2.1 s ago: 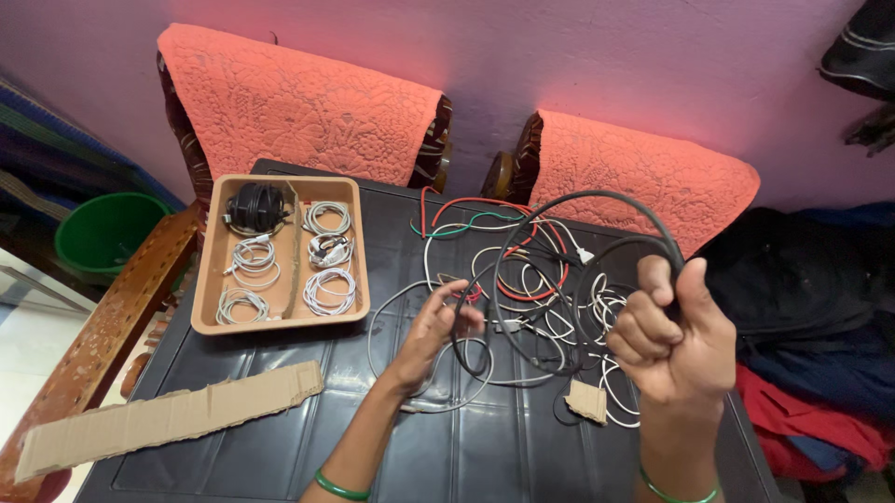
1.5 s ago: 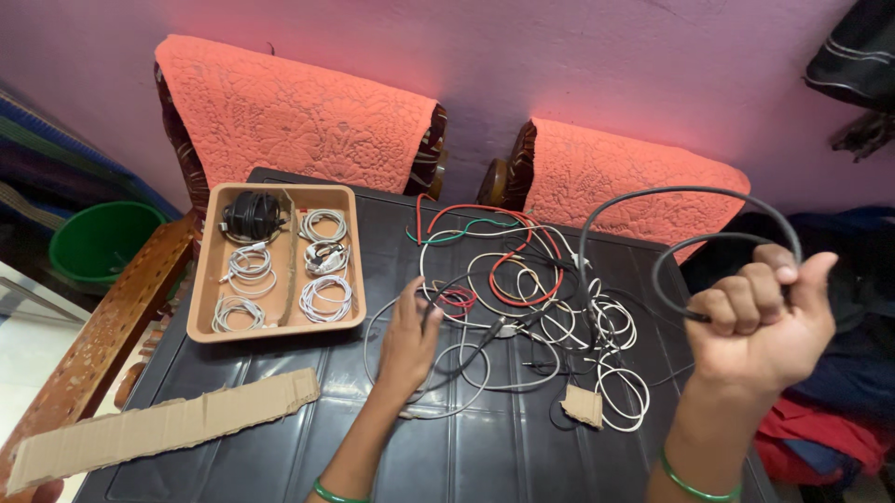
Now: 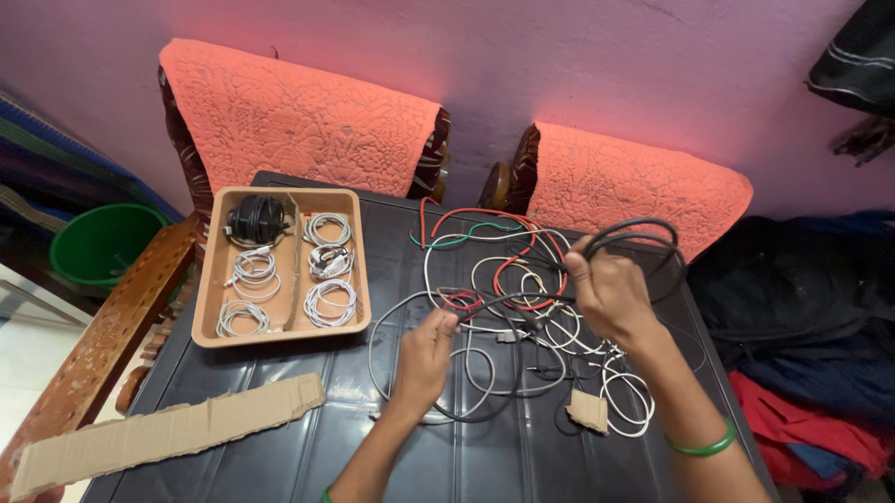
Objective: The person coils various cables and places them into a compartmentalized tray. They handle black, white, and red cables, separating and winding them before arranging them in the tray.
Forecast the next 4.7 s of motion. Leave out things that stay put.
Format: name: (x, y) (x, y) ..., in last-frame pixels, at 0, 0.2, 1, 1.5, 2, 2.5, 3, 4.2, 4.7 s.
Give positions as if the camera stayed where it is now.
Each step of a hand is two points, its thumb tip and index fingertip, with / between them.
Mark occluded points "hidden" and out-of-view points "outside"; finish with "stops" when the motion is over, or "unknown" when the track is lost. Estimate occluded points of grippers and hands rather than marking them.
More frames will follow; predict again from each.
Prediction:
thick black cable: (594, 268) (573, 281) (604, 269) (671, 238) (663, 301) (517, 371) (504, 388) (517, 329) (499, 356)
left hand: (451, 316)/(453, 332) (442, 308)/(442, 319) (475, 341)/(470, 313) (492, 349)/(467, 300) (491, 347)/(465, 304) (468, 329)/(439, 288) (494, 352)/(466, 289) (481, 379)/(497, 387) (477, 370)/(488, 387)
right hand: (573, 253)/(574, 257) (543, 279)/(558, 286) (579, 278)/(606, 301) (685, 207)/(667, 241) (549, 264)/(550, 295) (515, 396)/(548, 427) (522, 436)/(549, 444) (479, 323)/(514, 318) (483, 376)/(499, 373)

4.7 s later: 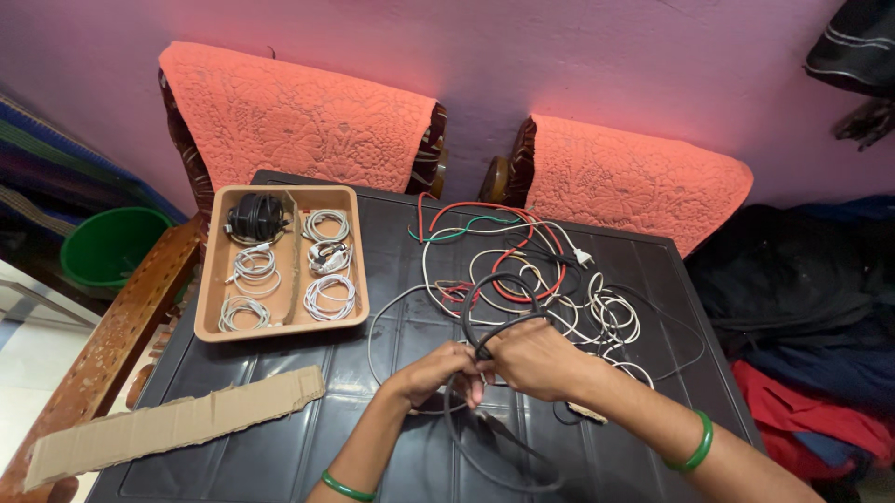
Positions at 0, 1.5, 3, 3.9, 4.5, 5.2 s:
thick black cable: (501, 349) (492, 365) (484, 358) (521, 305) (481, 288) (457, 301)
left hand: (478, 364)/(489, 381) (483, 352)/(481, 324) (452, 309)/(419, 265) (468, 323)/(478, 334) (444, 316)/(480, 321) (430, 309)/(451, 306)
right hand: (485, 368)/(500, 366) (509, 398)/(518, 394) (525, 331)/(536, 373) (593, 277)/(559, 311) (530, 301)/(500, 327) (500, 323)/(510, 305)

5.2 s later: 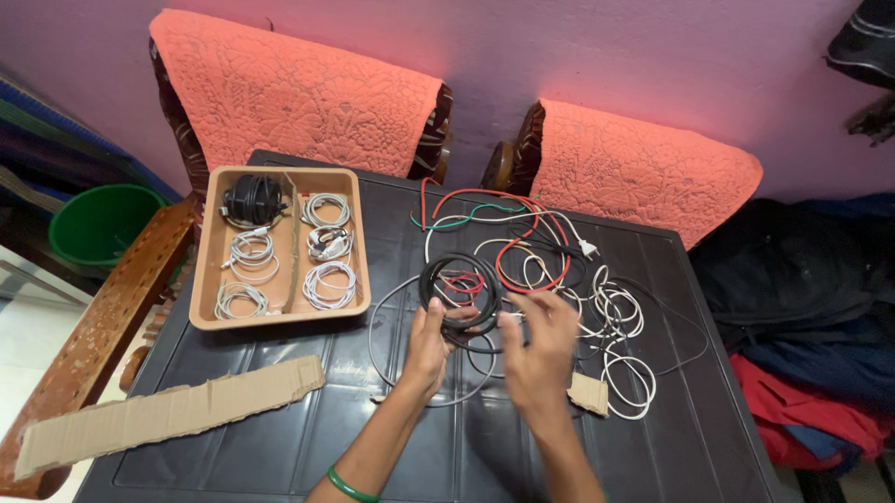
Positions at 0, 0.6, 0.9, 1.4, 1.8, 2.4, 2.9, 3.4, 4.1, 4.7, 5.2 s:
thick black cable: (460, 293) (462, 301) (476, 307) (491, 327) (491, 324) (495, 332) (466, 302) (303, 252) (223, 243) (242, 246) (250, 239)
left hand: (432, 301)/(454, 298) (435, 305)/(454, 304) (446, 308)/(465, 309) (462, 316)/(472, 317) (462, 313)/(472, 313) (463, 313)/(466, 314) (435, 292)/(441, 291) (263, 253)/(261, 266) (193, 221)/(178, 243) (209, 219)/(201, 227) (225, 211)/(215, 209)
right hand: (506, 320)/(517, 302) (551, 353)/(551, 332) (558, 324)/(567, 304) (526, 318)/(519, 306) (527, 320)/(525, 311) (555, 318)/(531, 311) (558, 339)/(558, 326) (498, 352)/(500, 339) stops

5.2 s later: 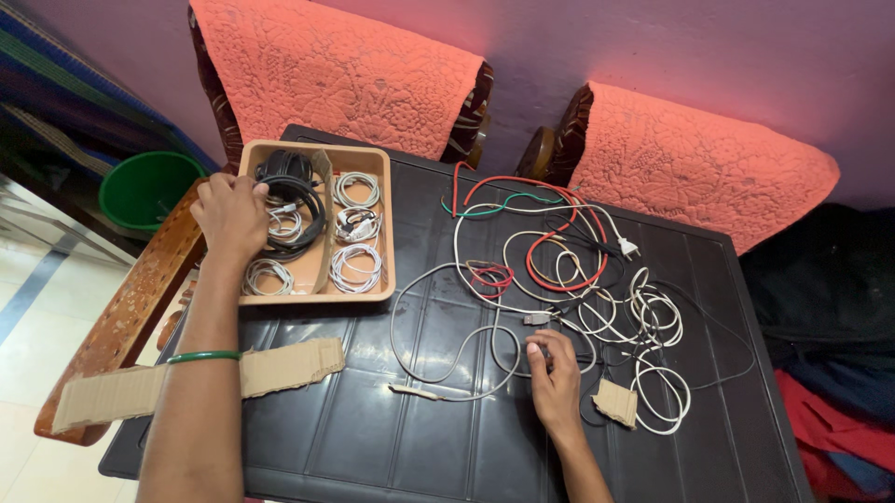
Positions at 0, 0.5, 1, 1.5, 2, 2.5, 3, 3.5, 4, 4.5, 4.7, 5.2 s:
thick black cable: (287, 217) (287, 199) (293, 189) (286, 197) (280, 203) (254, 229) (264, 232) (276, 239) stops
small red wire coil: (488, 277) (488, 277) (488, 277) (488, 277) (488, 277) (488, 277) (488, 277) (488, 277) (488, 277) (488, 277) (488, 277) (508, 275)
short cardboard divider strip: (326, 221) (326, 221) (326, 221) (326, 221) (322, 227) (310, 214) (308, 218) (311, 219) (313, 215) (335, 224) stops
left hand: (264, 188)/(254, 185) (259, 177)/(247, 177) (265, 163)/(244, 170) (259, 176)/(236, 188) (265, 183)/(236, 187) (227, 218)/(206, 233) (251, 211)/(199, 186) (275, 196)/(224, 170) (303, 200)/(259, 174) (450, 286)/(452, 278) (487, 287)/(482, 273) (508, 298)/(496, 282)
right hand: (532, 344)/(529, 338) (531, 343)/(528, 337) (534, 345)/(531, 340) (515, 340)/(519, 334) (330, 271)/(353, 267) (315, 265)/(332, 264) (313, 266)/(320, 254) (306, 266)/(329, 245) (315, 272)/(335, 239) (500, 363)/(503, 353) (551, 392)/(554, 383) (550, 388)/(552, 380)

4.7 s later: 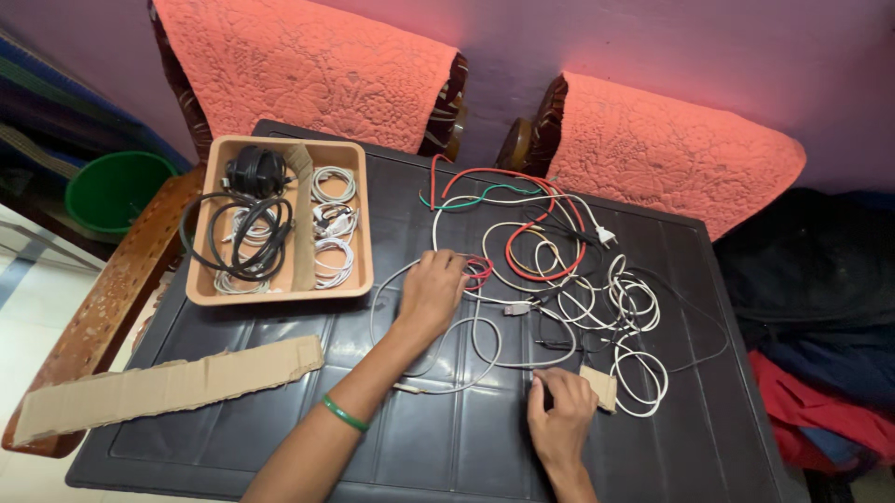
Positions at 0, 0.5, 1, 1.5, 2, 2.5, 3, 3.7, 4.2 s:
small red wire coil: (475, 270) (490, 267) (478, 255) (477, 289) (503, 321) (509, 320) (512, 315) (504, 300) (334, 229)
left hand: (468, 279)/(462, 265) (490, 289)/(478, 274) (480, 264)/(472, 256) (451, 280)/(474, 293) (482, 312)/(488, 330) (488, 314)/(498, 327) (499, 325)/(511, 304) (495, 313)/(507, 320) (306, 254)/(311, 230)
right hand: (534, 380)/(536, 371) (532, 376)/(535, 368) (533, 376)/(535, 366) (533, 373)/(535, 363) (521, 336)/(528, 307) (525, 330)/(533, 306) (536, 326)/(545, 307) (521, 329)/(527, 315) (526, 365)/(532, 349)

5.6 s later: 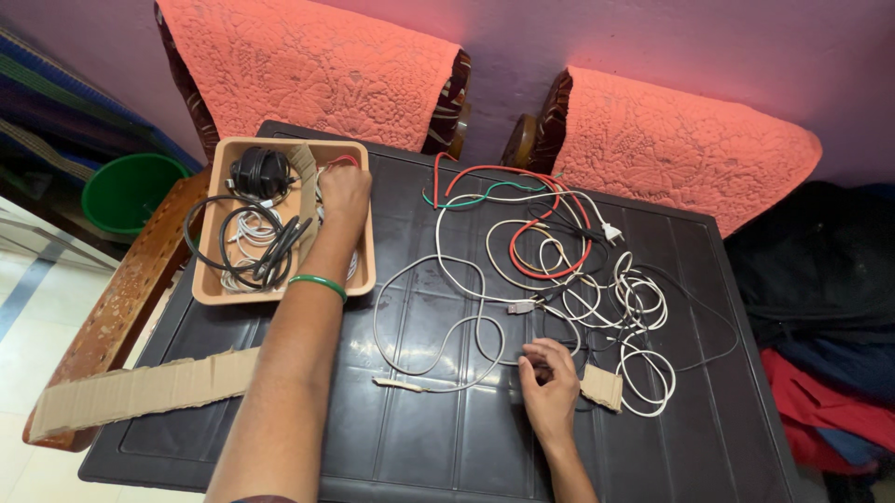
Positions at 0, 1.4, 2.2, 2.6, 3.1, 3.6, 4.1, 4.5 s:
left hand: (354, 183)/(355, 186) (294, 198)/(282, 195) (406, 176)/(381, 184) (515, 309)/(509, 293) (525, 321)/(518, 303) (511, 323)/(506, 311) (487, 291)/(483, 284) (481, 283)/(481, 282)
right hand: (523, 360)/(527, 347) (521, 358)/(524, 348) (520, 359)/(523, 349) (524, 360)/(526, 349) (521, 362)/(522, 350) (520, 363)/(520, 353) (530, 360)/(533, 349) (542, 354)/(554, 337)

